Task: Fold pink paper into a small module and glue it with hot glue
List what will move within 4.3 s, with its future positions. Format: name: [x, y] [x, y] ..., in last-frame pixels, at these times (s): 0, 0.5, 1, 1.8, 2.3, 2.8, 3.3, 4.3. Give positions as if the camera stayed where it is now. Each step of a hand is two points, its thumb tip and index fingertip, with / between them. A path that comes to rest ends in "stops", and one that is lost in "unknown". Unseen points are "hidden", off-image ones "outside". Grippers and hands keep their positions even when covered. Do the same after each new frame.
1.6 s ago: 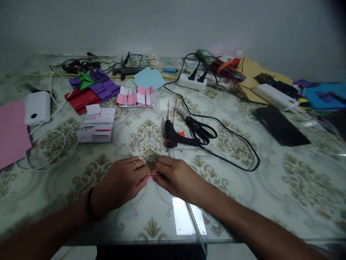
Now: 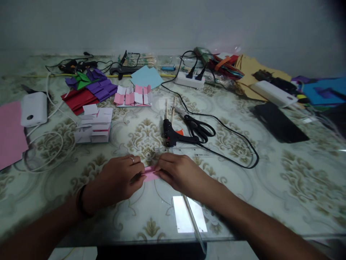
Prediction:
small pink paper piece: [150, 173] [150, 178] stops
left hand: [141, 172]/[140, 177] [144, 174]/[143, 180] [144, 175]/[144, 185] [145, 178]/[146, 186] [142, 176]/[141, 187] [146, 175]/[146, 183] [145, 176]/[147, 184] [141, 176]/[143, 183]
right hand: [154, 170]/[157, 174] [150, 174]/[150, 177] [153, 179]/[155, 184] [155, 181]/[156, 185] [163, 175]/[162, 180] [157, 176]/[156, 181] [158, 179]/[159, 184] [156, 179]/[155, 183]

